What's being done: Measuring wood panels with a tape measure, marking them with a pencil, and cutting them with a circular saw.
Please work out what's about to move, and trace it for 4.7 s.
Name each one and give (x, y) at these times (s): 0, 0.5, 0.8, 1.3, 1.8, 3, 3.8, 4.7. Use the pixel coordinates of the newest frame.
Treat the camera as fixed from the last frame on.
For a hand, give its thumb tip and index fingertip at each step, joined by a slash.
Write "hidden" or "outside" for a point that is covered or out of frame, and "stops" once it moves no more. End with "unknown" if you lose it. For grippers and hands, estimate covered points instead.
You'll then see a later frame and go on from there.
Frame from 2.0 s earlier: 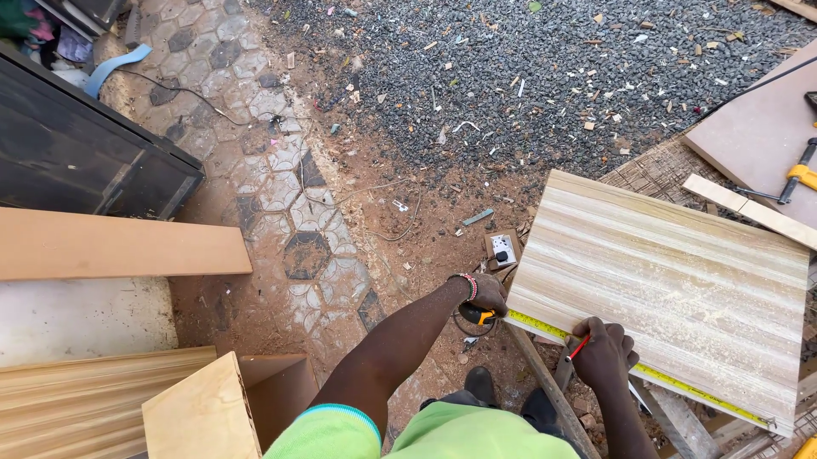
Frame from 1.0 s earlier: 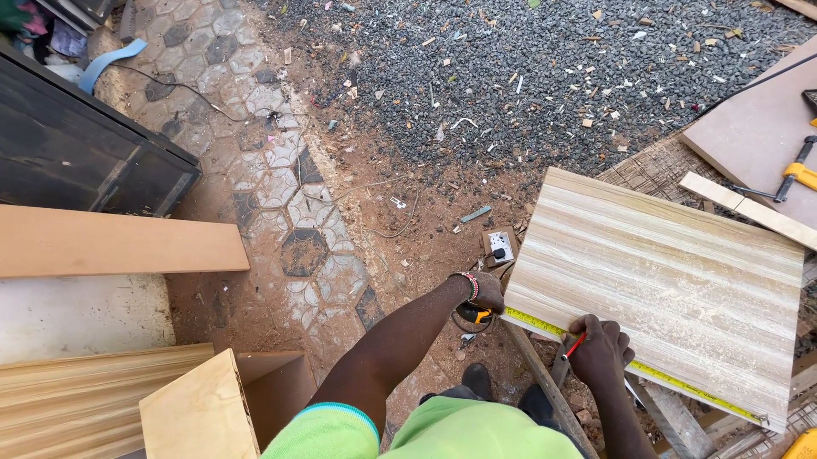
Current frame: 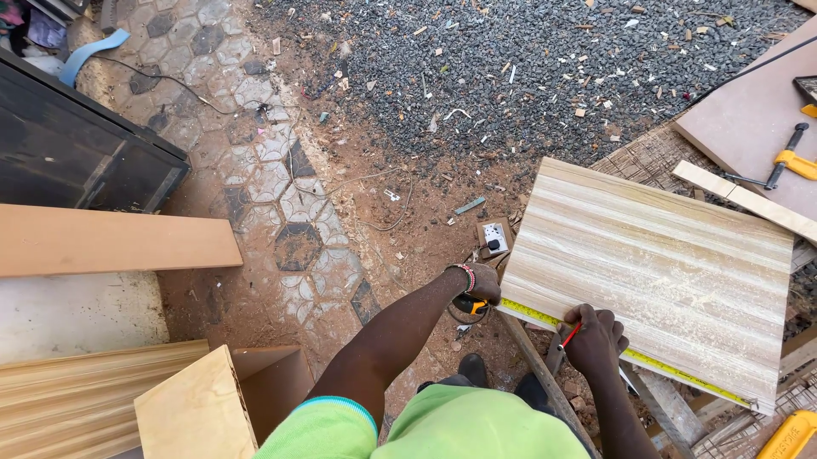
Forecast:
red pencil: (571, 335) (570, 338) (569, 348) (574, 351) (584, 348) stops
right hand: (566, 327)/(566, 324) (565, 328)/(567, 325) (563, 332)/(573, 327) (560, 330)/(570, 320) (555, 319)/(559, 314) (547, 329)/(552, 329) stops

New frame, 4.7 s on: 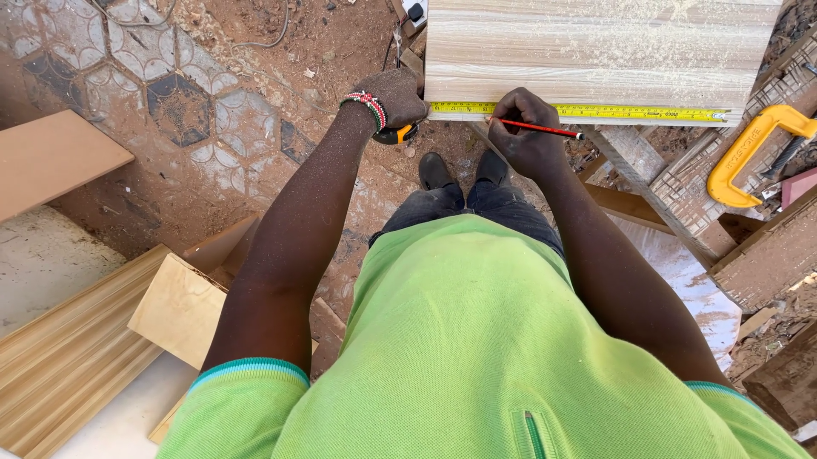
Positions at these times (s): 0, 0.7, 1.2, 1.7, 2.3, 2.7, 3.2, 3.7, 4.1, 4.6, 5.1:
yellow and black tape measure: (397, 134) (393, 133) (390, 127) (417, 136) (413, 132) (411, 134) (382, 136) (386, 139) stops
red pencil: (536, 128) (542, 127) (552, 114) (578, 111) (576, 115) (577, 117) (572, 122) (541, 115) stops
left hand: (426, 107)/(419, 109) (426, 109)/(421, 106) (437, 104)/(413, 72) (446, 106)/(437, 84) (454, 107)/(438, 90) (445, 112)/(431, 99) (418, 111)/(406, 111) (418, 112)/(413, 116) (418, 112)/(417, 111) stops
right hand: (493, 119)/(499, 123) (492, 122)/(502, 125) (501, 113)/(506, 112) (521, 109)/(526, 105) (524, 112)/(527, 106) (523, 114)/(532, 112) (517, 116)/(531, 120) (493, 114)/(498, 116) stops

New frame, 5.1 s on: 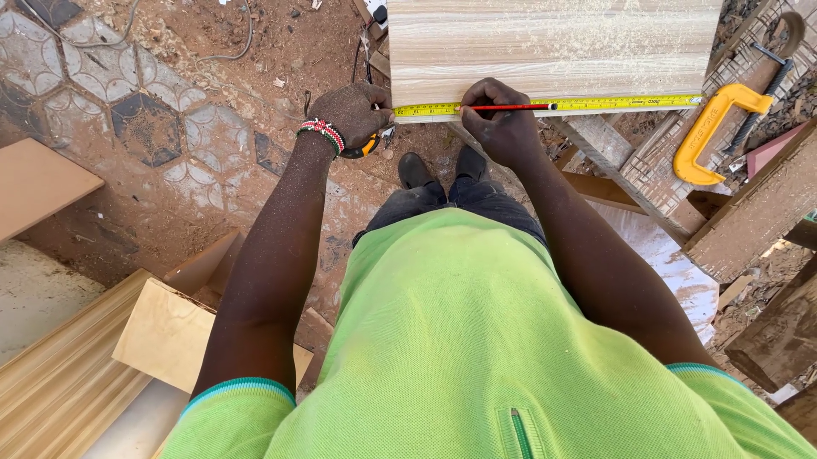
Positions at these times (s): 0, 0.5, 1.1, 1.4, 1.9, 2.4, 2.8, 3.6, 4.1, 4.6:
yellow and black tape measure: (363, 147) (362, 148) (365, 147) (363, 144) (358, 96) outside outside outside outside outside
red pencil: (509, 107) (516, 107) (512, 110) (528, 107) (545, 36) outside outside outside outside outside
pale wood-grain panel: (549, 45) (549, 45) (549, 45) (549, 45) (549, 45) (549, 45) outside (546, 12) (532, 37) (536, 24)
left hand: (390, 115)/(391, 112) (389, 115)/(388, 117) (392, 114)/(395, 113) (392, 112)/(387, 120) (395, 60)/(395, 76) outside outside outside outside outside
right hand: (462, 110)/(466, 114) (462, 110)/(469, 114) (463, 115)/(466, 118) (473, 116)/(473, 111) (479, 36)/(487, 33) outside outside outside outside outside

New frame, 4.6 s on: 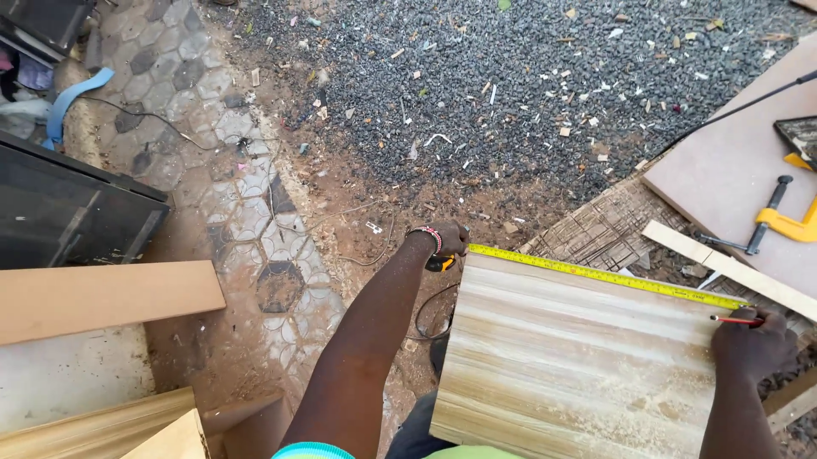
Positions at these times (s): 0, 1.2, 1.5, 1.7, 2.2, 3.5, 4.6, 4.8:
yellow and black tape measure: (442, 263) (450, 263) (448, 267) (449, 268) (453, 267) (456, 268) (444, 388) (451, 383)
red pencil: (737, 320) (597, 279) (563, 263) (561, 265) (559, 264) (559, 260) (610, 421) (549, 439)
left hand: (465, 252)/(464, 255) (467, 247)/(469, 249) (467, 245)/(472, 247) (468, 245)/(473, 245) (469, 244)/(475, 242) (469, 243)/(476, 242) (469, 380)/(470, 356) (474, 360)/(462, 343)
right hand: (756, 309)/(756, 310) (549, 264)/(550, 257) (527, 258)/(529, 253) (526, 258)/(526, 254) (526, 258)/(524, 254) (524, 260)/(524, 256) (551, 398)/(533, 400) (503, 411)/(491, 402)

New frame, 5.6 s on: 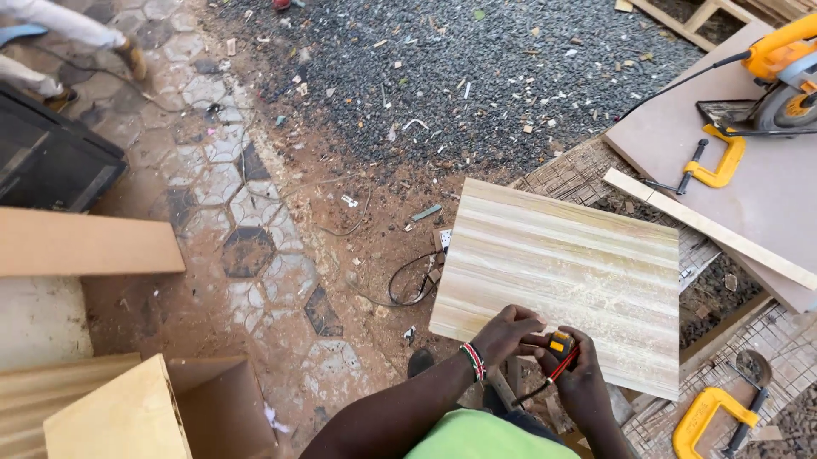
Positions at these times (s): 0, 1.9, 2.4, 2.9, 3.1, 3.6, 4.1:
red pencil: (559, 370) (612, 353) (645, 299) (730, 256) (698, 268) (715, 275) (729, 308)
narrow wooden strip: (712, 229) (712, 229) (712, 229) (712, 229) (695, 229) (695, 246) (684, 239)
right hand: (541, 351)/(559, 328) (582, 331)/(549, 323) (632, 283)/(599, 246) (723, 238)/(733, 231) (695, 248)/(720, 237) (720, 278)/(735, 258) (707, 283)/(732, 290)

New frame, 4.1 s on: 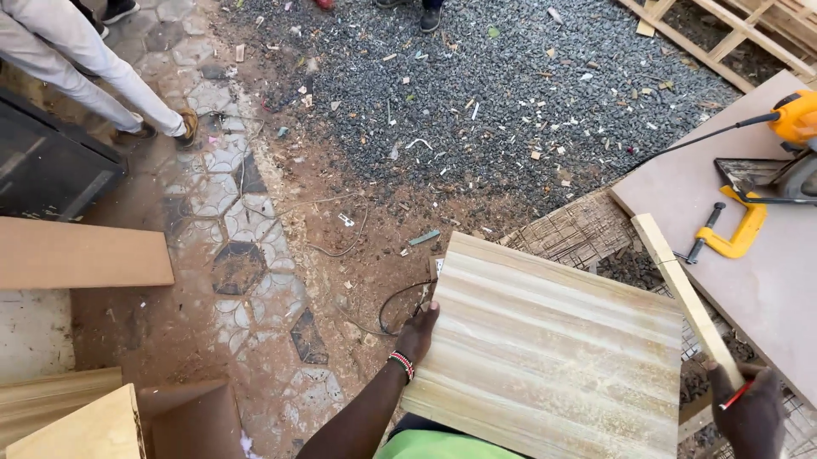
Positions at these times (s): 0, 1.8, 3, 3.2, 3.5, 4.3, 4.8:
red pencil: (735, 397) hidden hidden hidden (379, 390) (249, 187) (219, 98)
pale wood-grain panel: (549, 357) (548, 339) stops
left hand: (435, 302)/(440, 312) (402, 410)/(423, 418) outside outside outside (52, 356)/(105, 361) outside/(24, 195)

